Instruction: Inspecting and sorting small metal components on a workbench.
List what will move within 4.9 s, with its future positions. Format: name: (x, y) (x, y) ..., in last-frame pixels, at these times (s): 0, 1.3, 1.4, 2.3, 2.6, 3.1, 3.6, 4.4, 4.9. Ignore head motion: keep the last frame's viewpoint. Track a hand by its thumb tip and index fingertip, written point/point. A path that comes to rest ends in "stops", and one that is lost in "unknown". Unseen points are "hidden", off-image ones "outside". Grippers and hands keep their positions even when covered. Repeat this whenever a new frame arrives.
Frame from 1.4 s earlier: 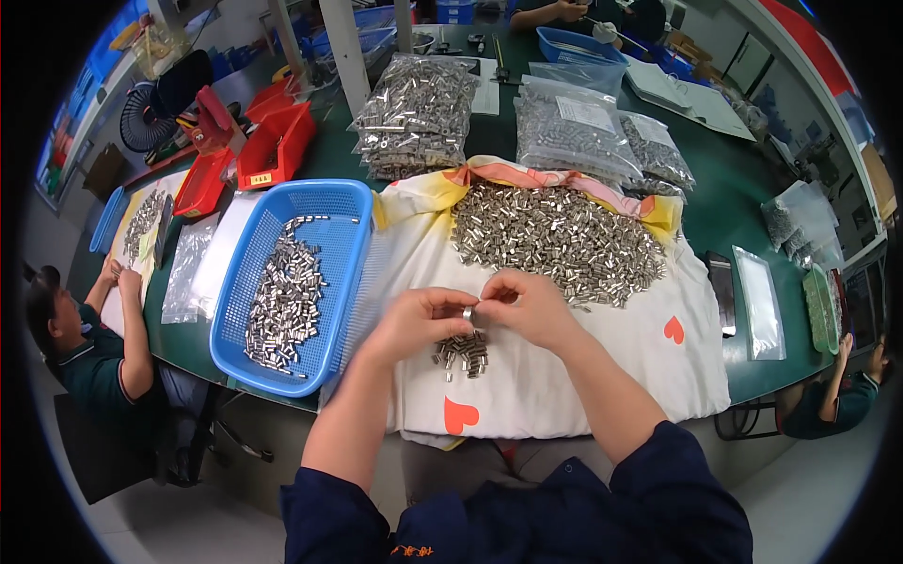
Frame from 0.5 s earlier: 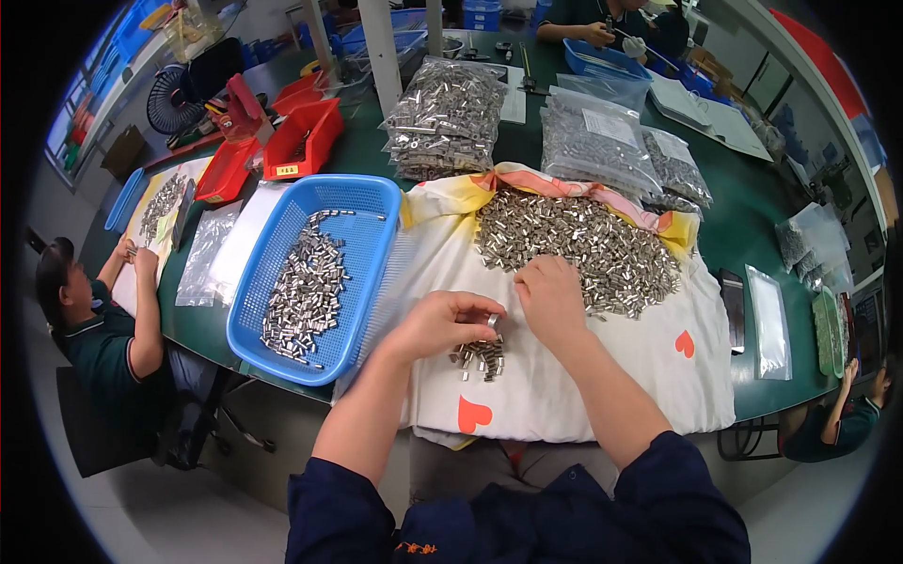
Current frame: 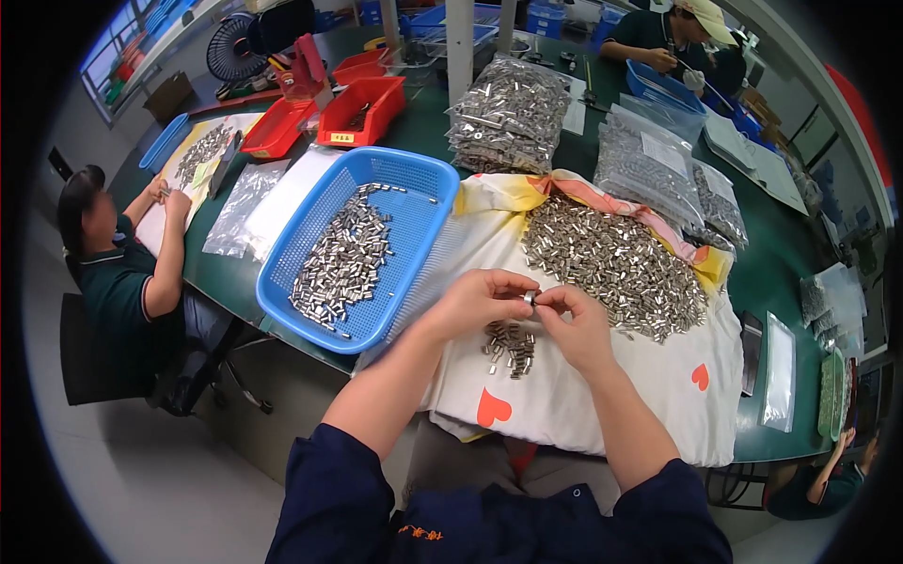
silver ring gauge: (531, 298) (522, 324) (530, 327) (520, 295) (517, 298) (525, 322) (521, 290) (514, 296) (541, 317)
small metal sleeve: hidden hidden (572, 275) (528, 296) (525, 299) hidden hidden hidden hidden
small metal sleeve: hidden hidden hidden hidden hidden (547, 275) (537, 276) (522, 297) hidden
left hand: (526, 308)/(534, 287) (517, 339)/(525, 317) (526, 341)/(536, 319) (516, 307)/(524, 283) (515, 311)/(523, 286) (521, 334)/(531, 312) (518, 301)/(528, 279) (514, 306)/(524, 284) (538, 338)/(548, 314)
right hand: (540, 309)/(538, 301) (568, 284)/(565, 279) (579, 279)/(575, 274) (533, 301)/(533, 294) (533, 306)/(534, 302) (552, 283)/(553, 276) (537, 278)/(535, 274) (533, 304)/(533, 297) (547, 263)/(542, 257)

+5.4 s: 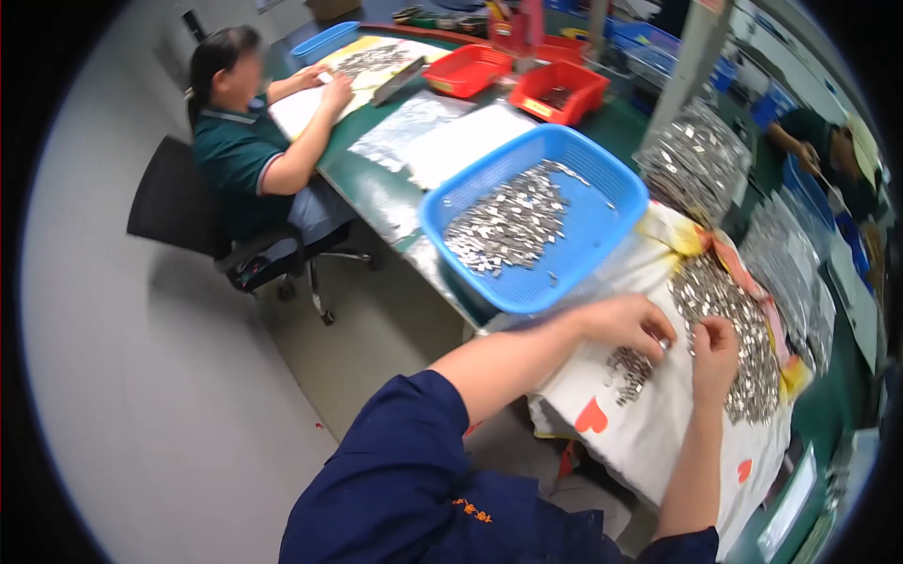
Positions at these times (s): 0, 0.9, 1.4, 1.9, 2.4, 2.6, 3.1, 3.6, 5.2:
silver ring gauge: (665, 344) (641, 328) (641, 348) (634, 314) (627, 313) (646, 321) (643, 330) (646, 344) (645, 344)
small metal sleeve: hidden hidden (672, 304) (650, 322) (640, 320) (655, 325) (650, 333) hidden hidden
left hand: (656, 357)/(669, 339) (636, 338)/(649, 321) (632, 361)/(648, 345) (626, 321)/(641, 302) (624, 323)/(635, 304) (640, 328)/(651, 309) (641, 340)/(651, 324) (634, 357)/(651, 343) (633, 357)/(649, 345)
right hand: (692, 325)/(694, 318) (653, 344)/(655, 338) (677, 317)/(675, 306) (654, 331)/(654, 324) (645, 331)/(647, 326) (656, 337)/(660, 331) (655, 342)/(658, 335) (667, 308)/(669, 309) (671, 319)/(673, 316)

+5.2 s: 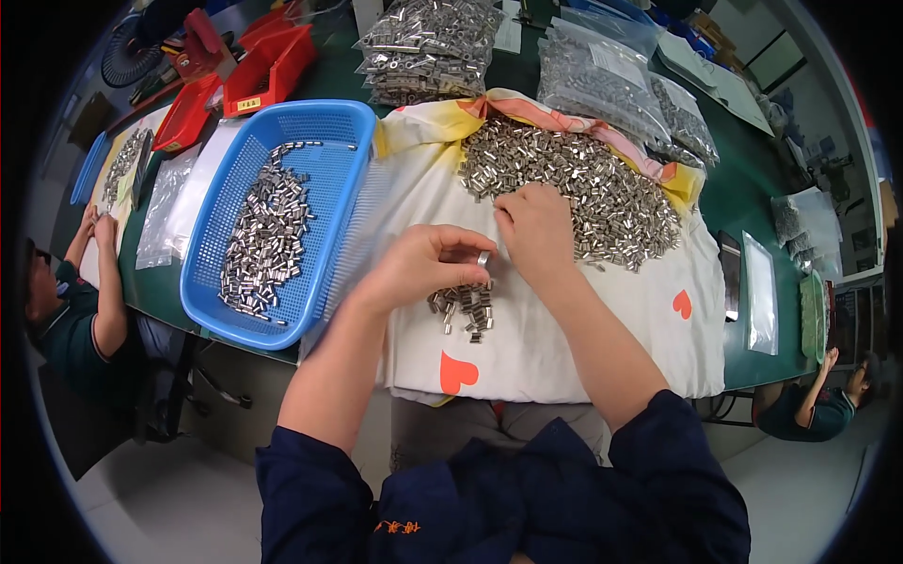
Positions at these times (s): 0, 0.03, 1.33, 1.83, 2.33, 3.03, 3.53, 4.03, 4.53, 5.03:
silver ring gauge: (484, 258) (484, 258) (483, 263) (469, 232) (470, 236) (465, 242) (496, 276) (469, 237) (471, 237) (468, 244)
small metal sleeve: hidden hidden (512, 218) (481, 228) (477, 237) (473, 242) hidden hidden hidden hidden
small metal sleeve: hidden hidden hidden hidden hidden hidden (516, 218) (491, 228) (479, 237) (477, 244)
left hand: (477, 281)/(490, 255) (477, 279)/(490, 254) (480, 278)/(487, 253) (467, 248)/(473, 217) (469, 251)/(474, 224) (469, 255)/(474, 229) (490, 292)/(503, 261) (468, 249)/(474, 218) (468, 250)/(473, 224) (471, 256)/(478, 228)
right hand: (503, 213)/(503, 208) (503, 214)/(503, 209) (514, 221)/(513, 213) (500, 233)/(496, 228) (488, 244)/(486, 238) (487, 250)/(488, 240) (520, 224)/(521, 220) (506, 233)/(504, 229) (490, 246)/(490, 240) (492, 246)/(493, 236)

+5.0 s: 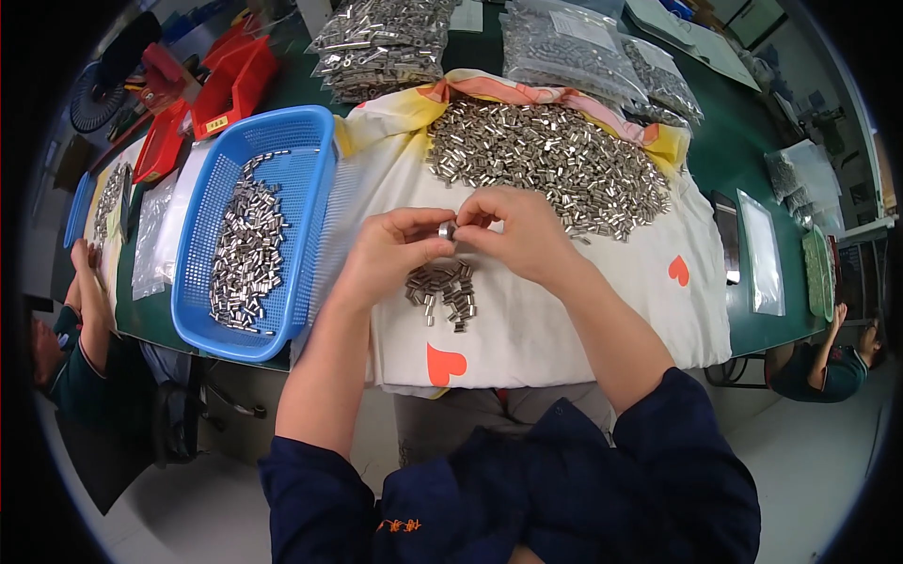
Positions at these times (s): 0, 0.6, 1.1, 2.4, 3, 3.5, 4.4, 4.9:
silver ring gauge: (446, 231) (454, 240) (453, 226) (450, 222) (452, 228) (463, 244) (449, 223) (480, 260)
small metal sleeve: hidden (493, 205) (461, 227) hidden hidden hidden hidden hidden
left hand: (450, 242)/(455, 213) (456, 254)/(463, 228) (450, 242)/(455, 210) (447, 239)/(452, 207) (453, 240)/(456, 213) (461, 262)/(469, 232) (450, 239)/(453, 210) (478, 273)/(482, 245)
right hand: (470, 230)/(470, 219) (508, 211)/(509, 209) (475, 232)/(471, 227) (476, 225)/(473, 221) (473, 234)/(472, 221) (500, 207)/(501, 204) (468, 232)/(468, 222) (488, 198)/(487, 194)

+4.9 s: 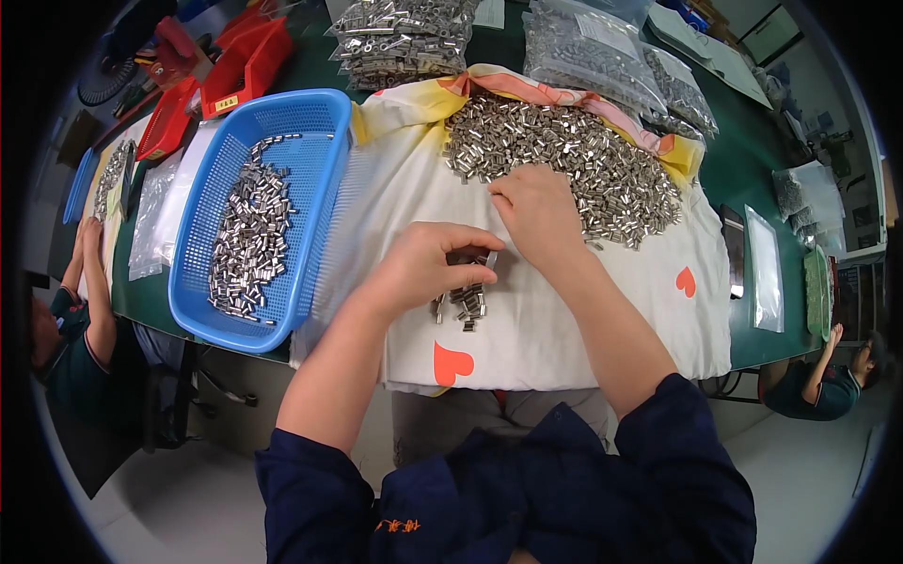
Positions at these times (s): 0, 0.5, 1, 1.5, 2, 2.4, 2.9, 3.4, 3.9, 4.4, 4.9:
silver ring gauge: (491, 259) (464, 213) (464, 219) (468, 227) (489, 250) (466, 219) (466, 220) (487, 252) (465, 220) stops
small metal sleeve: (491, 189) (472, 213) (473, 220) (476, 225) hidden hidden hidden hidden hidden hidden hidden
small metal sleeve: hidden hidden hidden hidden hidden (487, 207) (473, 221) hidden hidden hidden hidden
small metal sleeve: hidden hidden hidden hidden hidden hidden hidden (505, 186) (495, 195) (476, 215) (471, 218)
left hand: (488, 272)/(493, 244) (461, 230)/(465, 200) (463, 231)/(467, 204) (465, 246)/(472, 215) (487, 270)/(494, 241) (468, 235)/(473, 205) (466, 233)/(470, 206) (481, 267)/(488, 240) (466, 235)/(472, 207) stops
right hand: (501, 197)/(500, 193) (489, 219)/(484, 215) (485, 228)/(485, 221) (493, 220)/(492, 210) (510, 201)/(514, 196) (501, 211)/(503, 205) (489, 228)/(493, 222) (512, 192)/(510, 183) (503, 202)/(501, 197) (488, 221)/(489, 215) (486, 226)/(486, 216)

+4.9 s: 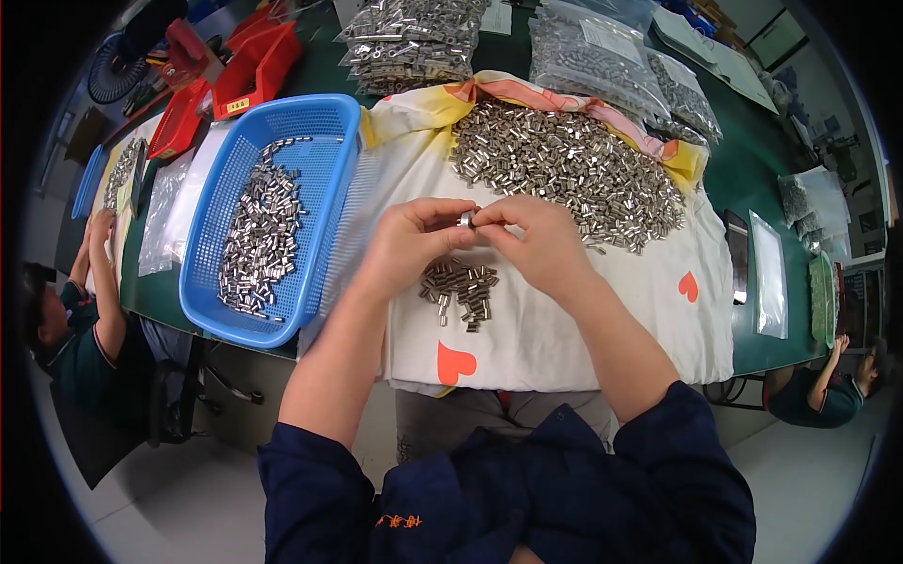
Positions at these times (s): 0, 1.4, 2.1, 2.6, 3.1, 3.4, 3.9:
silver ring gauge: (467, 220) (465, 221) (474, 240) (473, 233) (466, 226) (466, 222) (476, 240)
small metal sleeve: hidden hidden hidden (523, 216) (475, 226) (473, 225) hidden
left hand: (466, 237)/(471, 209) (462, 234)/(469, 208) (471, 252)/(478, 227) (472, 246)/(480, 222) (464, 237)/(470, 210) (467, 235)/(470, 211) (475, 252)/(480, 227)
right hand: (488, 229)/(489, 220) (487, 231)/(483, 224) (507, 216)/(509, 204) (531, 219)/(531, 217) (489, 233)/(485, 226) (485, 231)/(485, 225) (522, 202)/(521, 197)

